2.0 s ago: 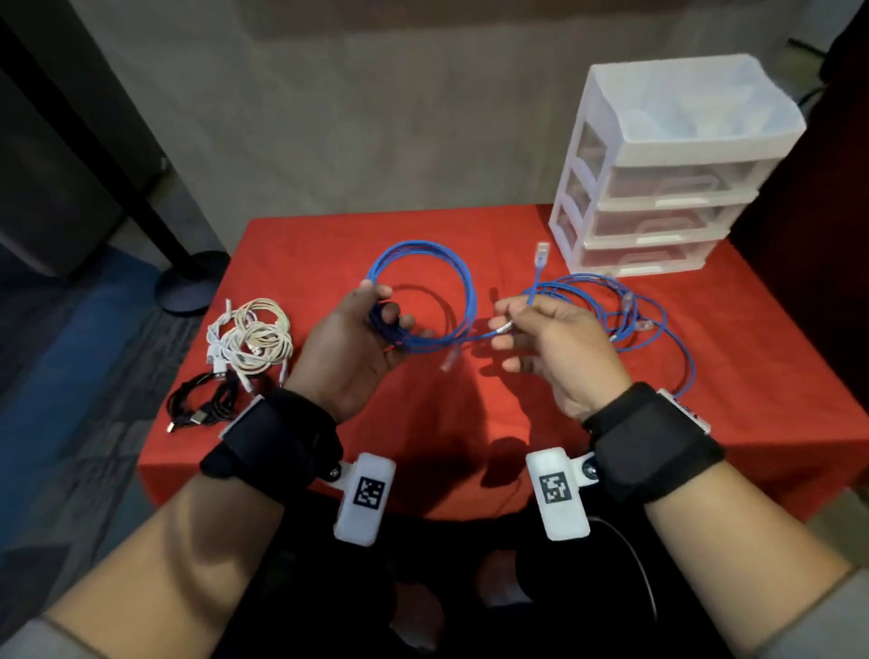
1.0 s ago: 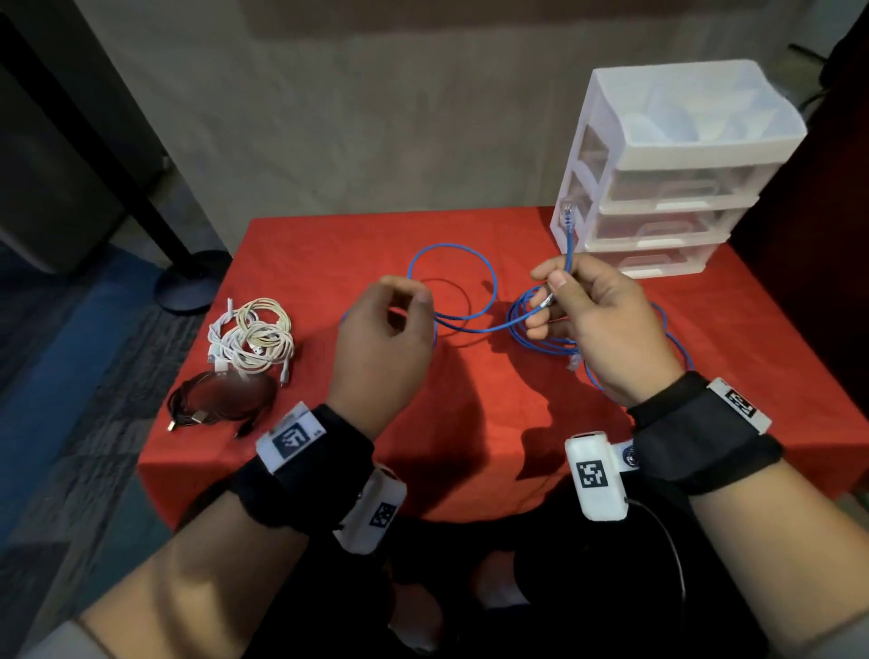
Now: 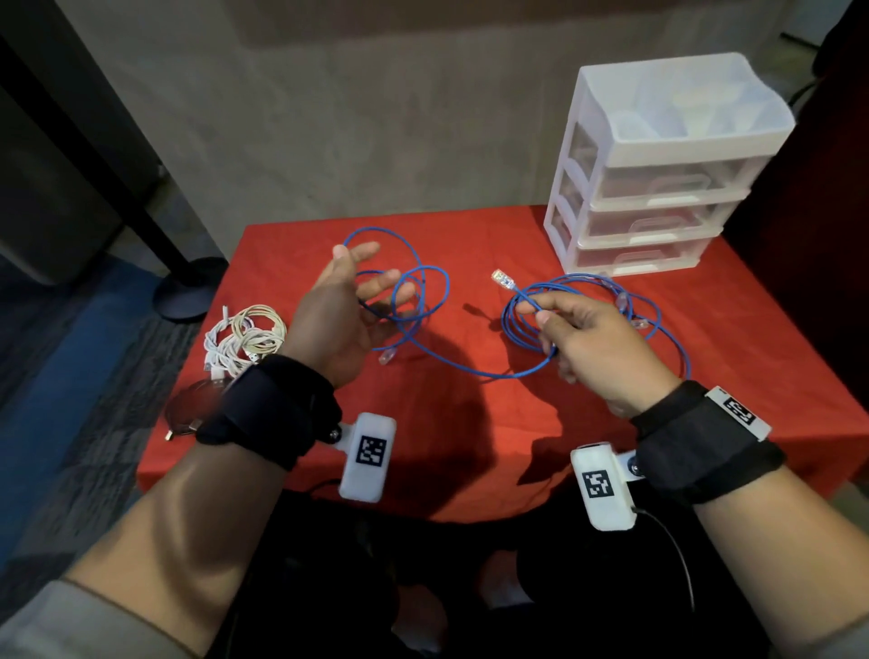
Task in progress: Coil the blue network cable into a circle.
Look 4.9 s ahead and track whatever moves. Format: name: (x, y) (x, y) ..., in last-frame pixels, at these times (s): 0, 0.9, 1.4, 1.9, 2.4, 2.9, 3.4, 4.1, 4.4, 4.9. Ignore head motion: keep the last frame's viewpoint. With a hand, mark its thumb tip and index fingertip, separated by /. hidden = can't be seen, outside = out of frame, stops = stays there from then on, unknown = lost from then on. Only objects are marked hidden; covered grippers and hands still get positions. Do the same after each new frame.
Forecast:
blue network cable: (410, 302) (443, 312) (452, 329) (435, 322) (452, 358) (464, 371) (463, 325) (455, 326) (453, 320) (453, 332)
left hand: (346, 243)/(384, 247) (412, 293)/(437, 284) (430, 314)/(454, 320) (387, 292)/(409, 298) (420, 291)/(439, 317) (439, 296)/(452, 318) (416, 302)/(425, 304) (393, 268)/(411, 285) (389, 267)/(405, 286) (376, 258)/(391, 274)
right hand: (541, 312)/(519, 308) (503, 329)/(492, 315) (498, 311)/(495, 290) (509, 309)/(503, 316) (486, 288)/(482, 306) (451, 310)/(454, 312) (482, 277)/(489, 284) (482, 278)/(477, 289) (485, 280)/(471, 284) (491, 295)/(475, 294)

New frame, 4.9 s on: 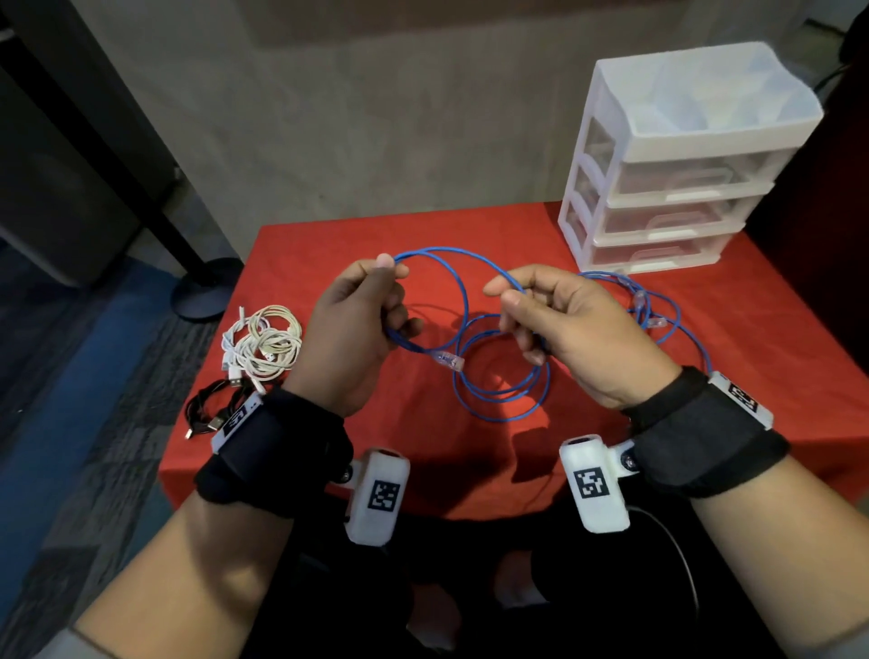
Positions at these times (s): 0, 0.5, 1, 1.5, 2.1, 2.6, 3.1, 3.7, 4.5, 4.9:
blue network cable: (468, 333) (461, 341) (447, 328) (449, 318) (434, 314) (454, 352) (446, 349) (460, 337) (450, 339) (407, 334)
left hand: (392, 259)/(407, 275) (402, 277)/(423, 290) (399, 293)/(408, 300) (406, 263)/(418, 285) (383, 284)/(405, 293) (437, 296)/(447, 297) (402, 293)/(424, 317) (419, 306)/(449, 316) (429, 297)/(453, 320) (388, 285)/(412, 311)
right hand: (506, 295)/(491, 294) (485, 310)/(492, 334) (459, 339)/(471, 342) (478, 322)/(484, 339) (461, 337)/(448, 347) (484, 309)/(480, 323) (482, 335)/(482, 349) (488, 313)/(470, 304) (497, 278)/(485, 248) (504, 369)/(515, 375)

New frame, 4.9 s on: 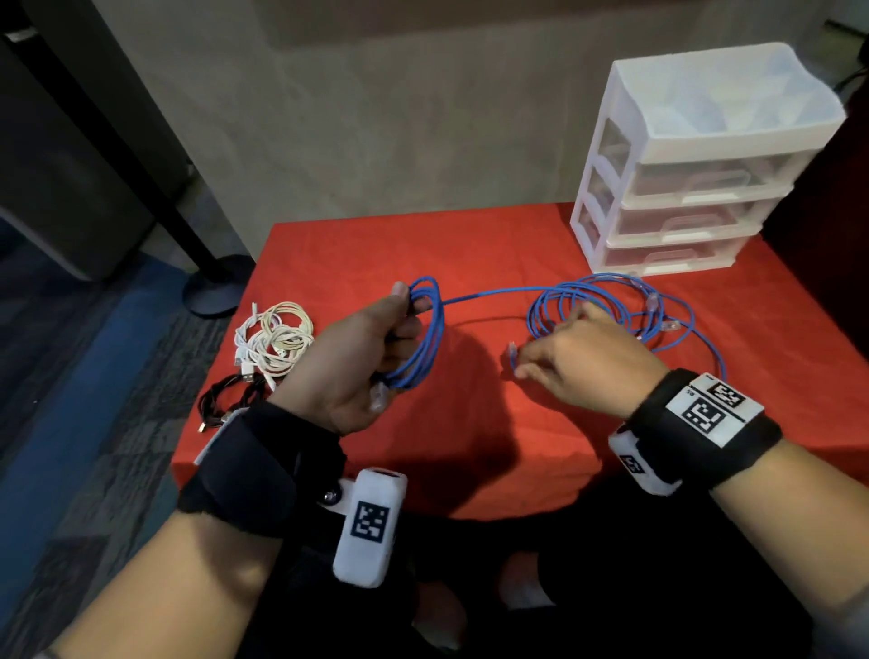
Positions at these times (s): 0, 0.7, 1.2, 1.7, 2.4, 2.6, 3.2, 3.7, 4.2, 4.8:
blue network cable: (420, 333) (483, 360) (428, 315) (406, 312) (495, 320) (451, 307) (406, 313) (437, 304) (417, 304) (467, 357)
left hand: (402, 284)/(426, 309) (463, 302)/(476, 327) (383, 256)/(402, 288) (355, 267)/(377, 295) (452, 286)/(475, 311) (405, 272)/(423, 295) (351, 278)/(380, 297) (390, 292)/(421, 305) (364, 282)/(387, 293) (441, 289)/(462, 318)
right hand: (515, 370)/(526, 376) (499, 307)/(487, 332) (506, 368)/(503, 370) (545, 324)/(530, 335) (500, 294)/(495, 254) (479, 342)/(483, 358) (553, 290)/(542, 295) (449, 339)/(438, 332) (450, 356)/(442, 375) (489, 318)/(478, 327)

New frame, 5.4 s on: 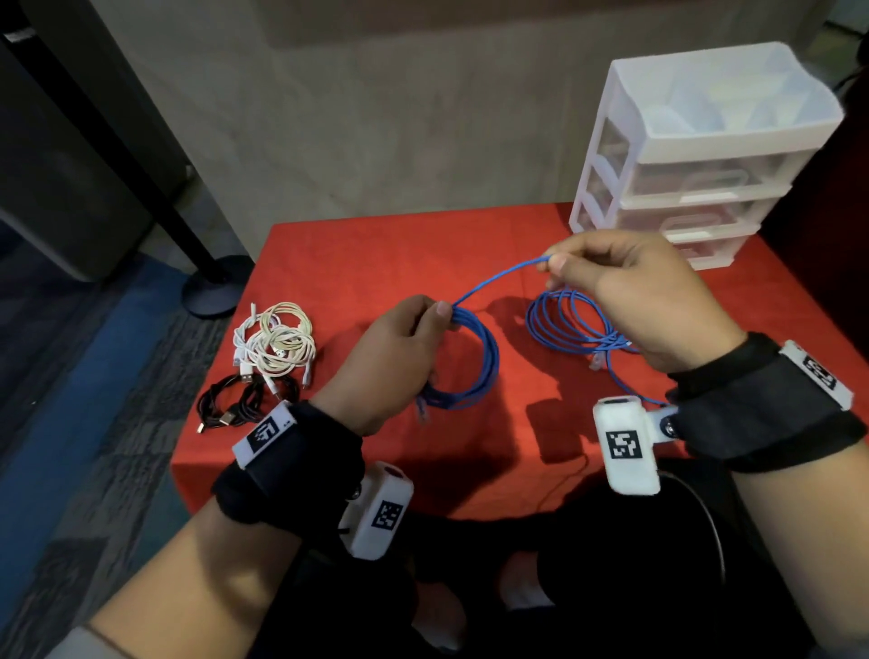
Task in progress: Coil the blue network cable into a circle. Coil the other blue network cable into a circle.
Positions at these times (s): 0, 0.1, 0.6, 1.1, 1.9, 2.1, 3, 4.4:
blue network cable: (459, 356) (446, 353) (471, 349) (451, 327) (450, 332) (460, 345) (302, 316) (284, 317)
blue network cable: (572, 321) (572, 321) (572, 321) (572, 321) (572, 321) (572, 321) (577, 310) (443, 310)
left hand: (449, 299)/(461, 332) (432, 300)/(444, 328) (439, 303)/(460, 326) (418, 281)/(440, 299) (409, 299)/(438, 309) (419, 326)/(438, 335) (283, 266)/(277, 268) (410, 293)/(427, 302)
right hand: (552, 264)/(540, 270) (529, 312)/(522, 315) (476, 328)/(487, 301) (472, 334)/(472, 344) (475, 335)/(472, 344) (488, 336)/(482, 341) (547, 340)/(548, 323) (485, 358)/(483, 332)

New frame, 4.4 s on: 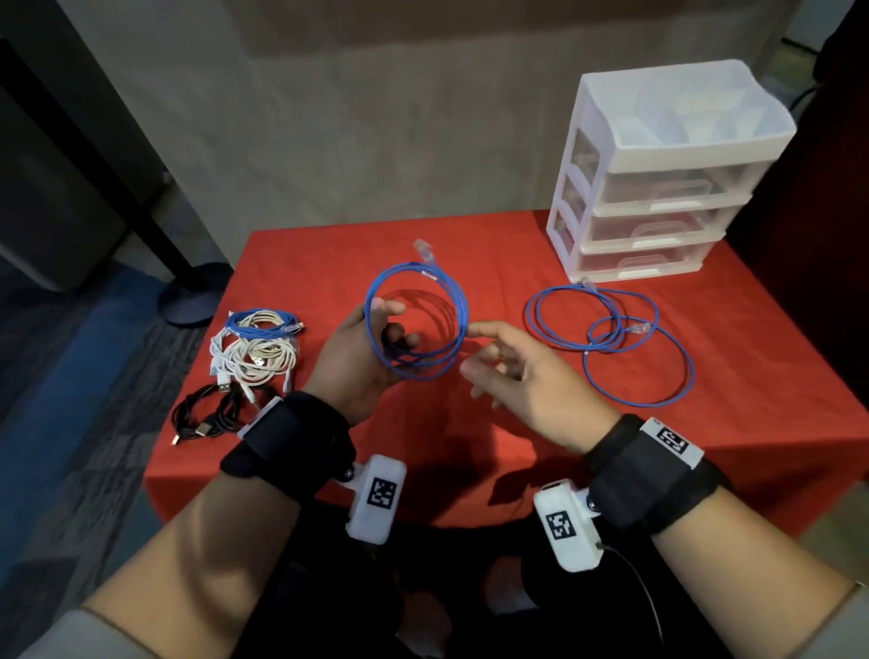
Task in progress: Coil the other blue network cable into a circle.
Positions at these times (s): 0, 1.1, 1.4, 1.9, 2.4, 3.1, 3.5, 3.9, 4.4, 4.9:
blue network cable: (417, 317) (452, 376) (435, 350) (457, 374) (457, 394) (455, 396) (452, 373) (449, 354) (446, 352) (460, 359)
left hand: (389, 300)/(406, 309) (411, 348)/(408, 360) (377, 332)/(386, 340) (425, 328)/(434, 331) (401, 345)/(441, 345) (411, 330)/(406, 372) (386, 298)/(383, 337) (392, 301)/(400, 326) (395, 305)/(419, 319) (421, 321)/(439, 344)
right hand: (464, 363)/(461, 338) (487, 353)/(492, 366) (524, 321)/(523, 329) (491, 346)/(469, 343) (479, 359)/(468, 363) (486, 371)/(475, 375) (515, 318)/(500, 335) (499, 327)/(489, 319) (465, 343)/(459, 342) (471, 346)/(475, 289)

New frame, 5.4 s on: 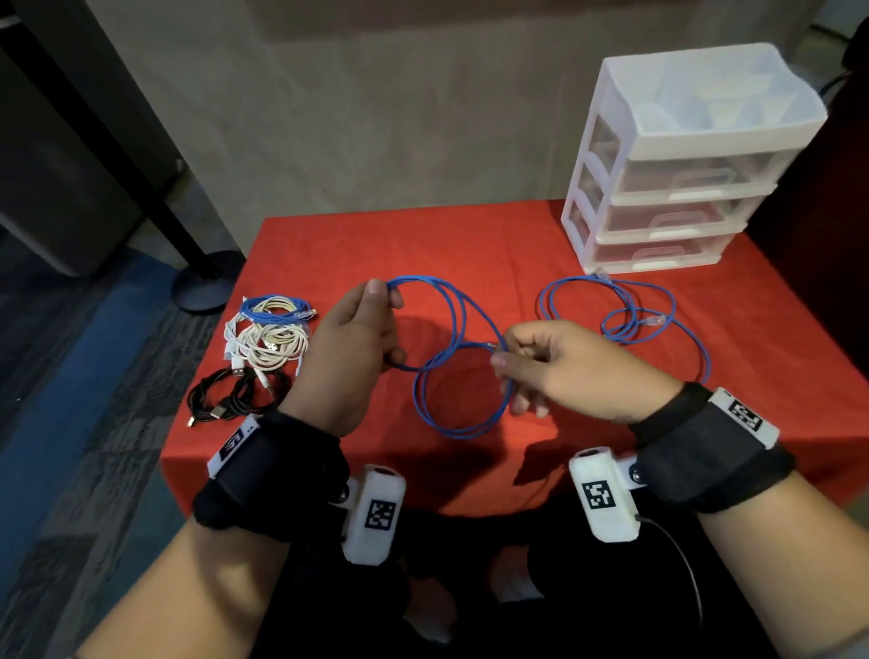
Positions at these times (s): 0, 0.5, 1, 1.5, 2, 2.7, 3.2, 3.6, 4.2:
blue network cable: (448, 355) (436, 331) (438, 349) (448, 353) (442, 374) (365, 328) (387, 321) (482, 373) (478, 367)
left hand: (379, 283)/(403, 306) (380, 314)/(402, 323) (381, 315)/(410, 315) (404, 319)/(418, 333) (416, 317)/(432, 348) (305, 286)/(321, 308) (323, 284)/(347, 298) (444, 321)/(468, 350) (436, 313)/(467, 343)
right hand: (493, 355)/(509, 372) (465, 346)/(458, 362) (455, 359)/(431, 356) (475, 337)/(457, 349) (475, 339)/(472, 335) (636, 265)/(632, 275) (519, 415)/(513, 415) (485, 309)/(485, 320) (481, 322)/(480, 344)

